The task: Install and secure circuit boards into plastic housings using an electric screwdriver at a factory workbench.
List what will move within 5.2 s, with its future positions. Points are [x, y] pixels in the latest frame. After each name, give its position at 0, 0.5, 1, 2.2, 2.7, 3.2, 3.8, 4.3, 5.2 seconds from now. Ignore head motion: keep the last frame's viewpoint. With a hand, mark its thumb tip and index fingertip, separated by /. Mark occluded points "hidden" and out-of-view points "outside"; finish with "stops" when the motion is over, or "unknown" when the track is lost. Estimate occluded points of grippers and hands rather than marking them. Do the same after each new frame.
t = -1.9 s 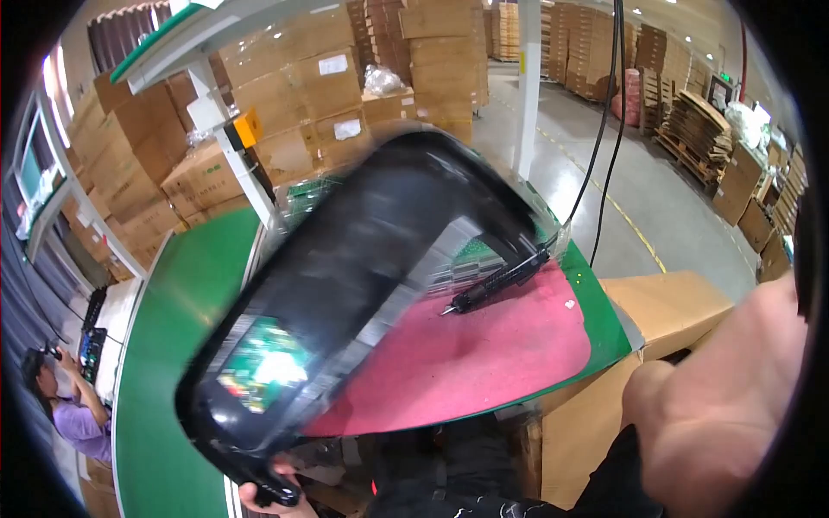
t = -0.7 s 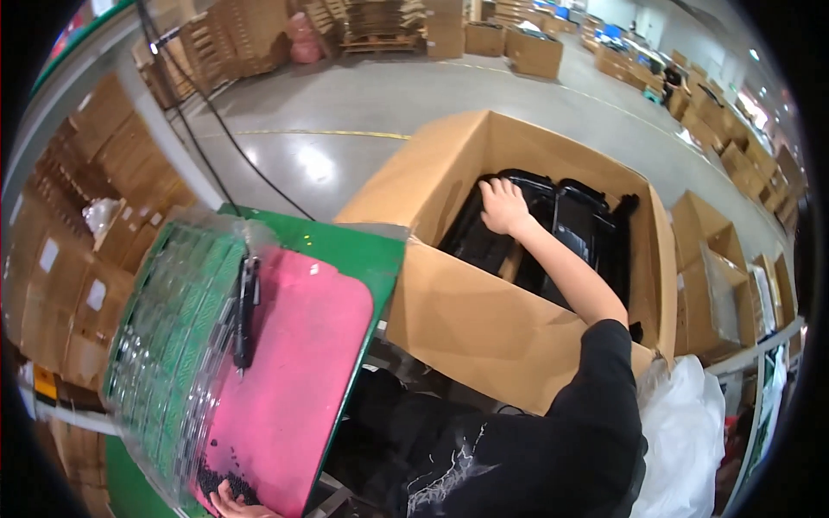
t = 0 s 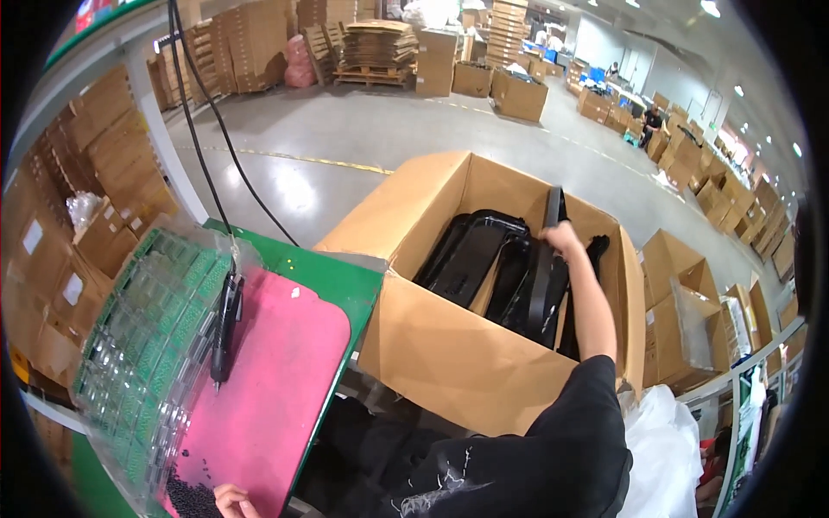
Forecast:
glossy black plastic housing: [545, 265] [368, 248] [290, 393] [300, 405] [272, 408] stops
green circuit board: hidden hidden hidden [119, 316] [198, 421] [291, 452] [259, 425] [261, 424] [246, 427]
left hand: [245, 498]/[242, 498] [413, 431]/[378, 389] outside/[221, 514] [254, 513]/[250, 509] [216, 459]/[169, 428] [295, 485]/[255, 451] [271, 459]/[237, 433] [274, 460]/[238, 434] [212, 470]/[191, 453]
right hand: [541, 235]/[545, 236] [380, 194]/[389, 161] [334, 383]/[310, 380] [132, 301]/[118, 302] [205, 379]/[187, 372] [303, 409]/[294, 409] [290, 405]/[259, 386] unknown

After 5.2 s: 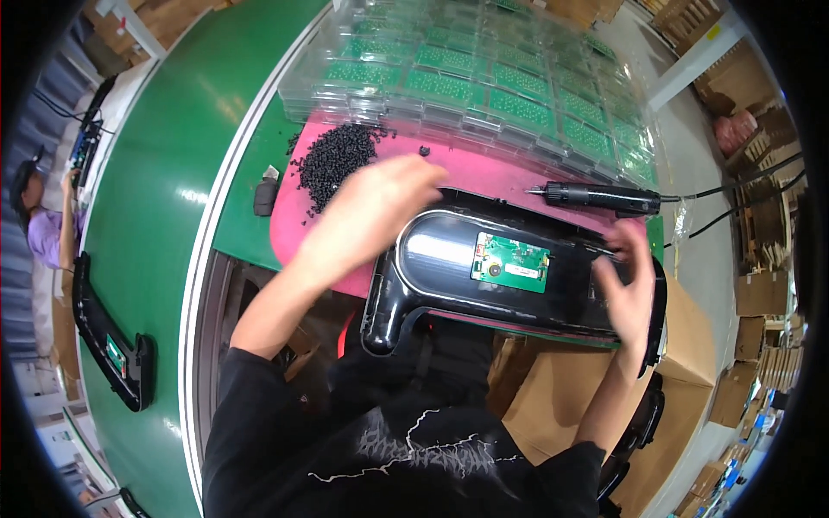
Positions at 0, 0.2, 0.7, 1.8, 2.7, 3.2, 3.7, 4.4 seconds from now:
black electric screwdriver: [601, 198] [604, 198] [608, 172] [649, 295] [647, 272] [630, 261] [624, 237] [612, 219]
pinch of small black screws: hidden hidden hidden [522, 275] [515, 250] hidden hidden hidden
left hand: [427, 205]/[444, 172] [354, 194]/[380, 175] [378, 177]/[385, 169] [506, 273]/[521, 253] [493, 242]/[508, 231] [491, 223]/[493, 216] [477, 247]/[469, 235] [473, 262]/[476, 247]
right hand: [599, 266]/[619, 222] [645, 206]/[659, 189] [638, 159]/[624, 136] [741, 354]/[717, 266] [719, 393]/[701, 273] [684, 325]/[648, 245] [642, 231]/[618, 211] [604, 204]/[593, 191]

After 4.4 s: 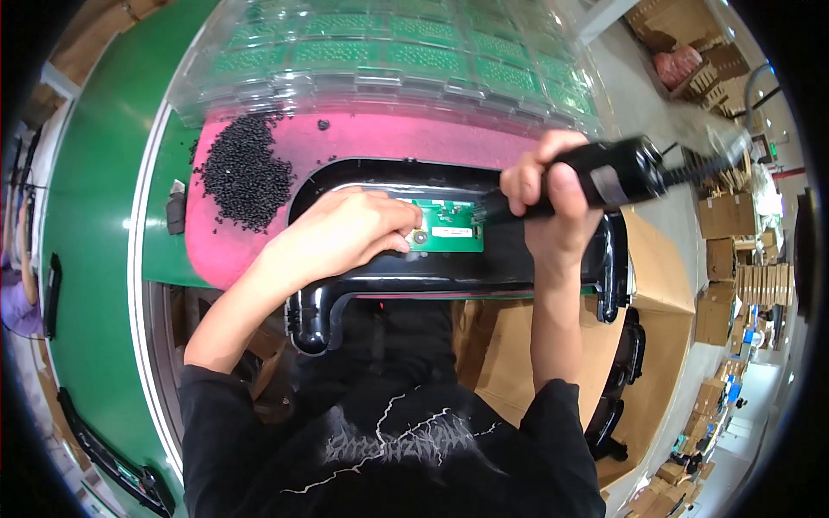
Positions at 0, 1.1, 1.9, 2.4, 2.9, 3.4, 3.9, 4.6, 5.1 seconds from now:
black electric screwdriver: [570, 184] [570, 256] [554, 242] [534, 204] [500, 175] [546, 226] [552, 250] [498, 241] [538, 252]
pinch of small black screws: hidden [414, 229] [396, 254] [404, 240] [412, 227] [419, 215] [414, 219] [418, 224] [421, 228]
left hand: [408, 248]/[409, 229] [412, 240]/[406, 234] [381, 259]/[403, 260] [398, 183]/[371, 203] [398, 209]/[397, 200] [408, 227]/[408, 214] [403, 228]/[401, 214] [399, 192]/[385, 187] [405, 233]/[401, 217]
right hand: [558, 167]/[540, 148] [696, 310]/[641, 229] [697, 261]/[646, 205] [559, 202]/[517, 164] [468, 174]/[461, 149] [645, 236]/[574, 180] [657, 295]/[584, 207] [475, 256]/[475, 199] [618, 285]/[557, 205]

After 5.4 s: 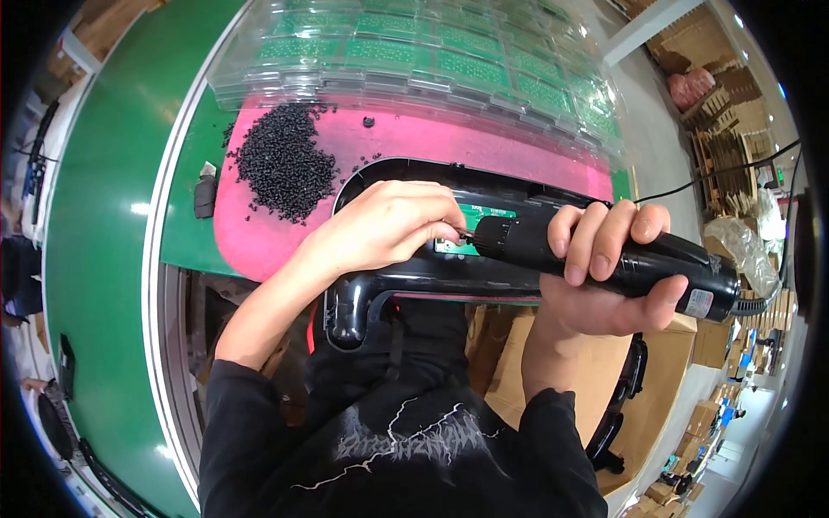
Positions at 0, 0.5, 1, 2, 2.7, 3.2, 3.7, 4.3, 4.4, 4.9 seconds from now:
glossy black plastic housing: [482, 233] [482, 233] [482, 233] [482, 233] [482, 233] [482, 233] [494, 225] outside outside [124, 72]
black electric screwdriver: [602, 259] [602, 267] [571, 243] [599, 273] [615, 256] [613, 237] [588, 163] [584, 172] stops
left hand: [450, 234]/[452, 223] [453, 237]/[457, 216] [449, 204]/[436, 194] [447, 241]/[451, 229] [437, 241]/[447, 219] [356, 130]/[369, 146] [319, 285]/[356, 286] [96, 260]/[112, 226] [79, 266]/[94, 228] [88, 249]/[104, 221]
right hand: [693, 299]/[643, 231] [687, 312]/[639, 233] [604, 238]/[556, 200] [668, 344]/[629, 250] [634, 256]/[606, 223] [623, 252]/[604, 214] [649, 224]/[651, 204] [548, 355]/[567, 350] [548, 352]/[566, 349] [551, 360]/[552, 363]

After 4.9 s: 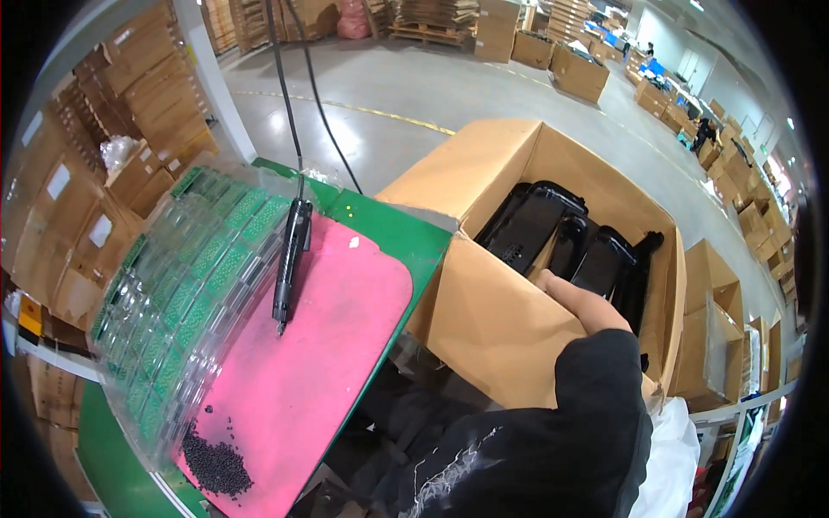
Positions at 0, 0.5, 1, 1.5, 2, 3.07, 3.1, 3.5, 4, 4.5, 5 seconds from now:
glossy black plastic housing: [598, 265] [567, 230] [433, 223] [312, 377] [313, 386] [309, 373] stops
green circuit board: hidden hidden hidden hidden hidden [135, 263] [135, 265] [186, 371] [253, 373] [339, 403] [318, 399]
left hand: outside [197, 515]/[193, 500] [419, 385]/[368, 346] [260, 470]/[242, 453] [271, 466]/[269, 461] [253, 491]/[228, 475] [253, 504]/[229, 482] [196, 437]/[148, 443] [249, 425]/[209, 394] [330, 454]/[296, 420] [310, 445]/[275, 412]
right hand: [520, 285]/[524, 283] [581, 207]/[584, 213] [458, 344]/[419, 227] [344, 391]/[310, 370] [152, 262]/[143, 250] [155, 271]/[133, 252] [158, 275]/[132, 255] [217, 362]/[174, 383] [259, 346]/[243, 339] [327, 368]/[329, 362] [342, 396]/[310, 362]

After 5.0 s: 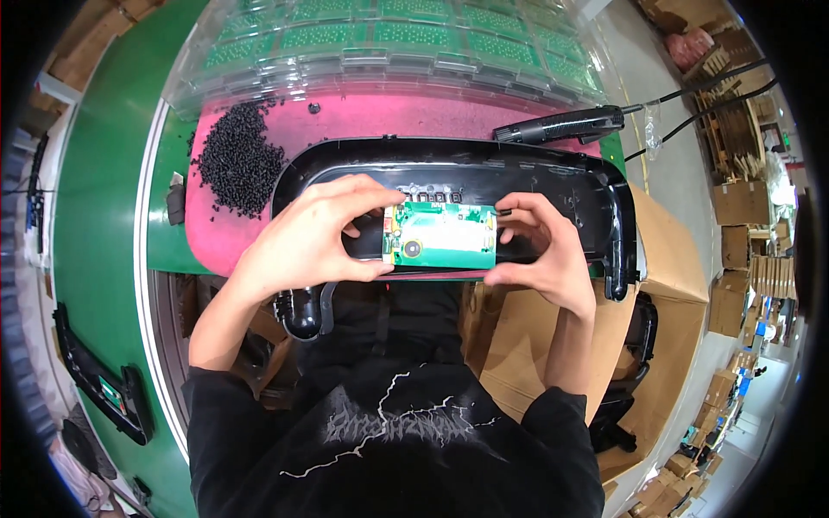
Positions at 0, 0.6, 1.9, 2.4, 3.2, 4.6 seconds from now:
green circuit board: [440, 234] [426, 199] [434, 186] stops
black electric screwdriver: [560, 127] [560, 127] [564, 104] [569, 87] [607, 193] [551, 131]
left hand: [383, 263]/[404, 195] [375, 224]/[386, 167] [270, 152]/[277, 139] [302, 136]/[306, 125] [389, 167]/[379, 128] [393, 186]/[393, 178]
right hand: [485, 270]/[501, 208] [469, 221]/[483, 176] [590, 82]/[618, 82] [606, 38]/[577, 36] [741, 219]/[694, 122] [510, 101]/[513, 90]

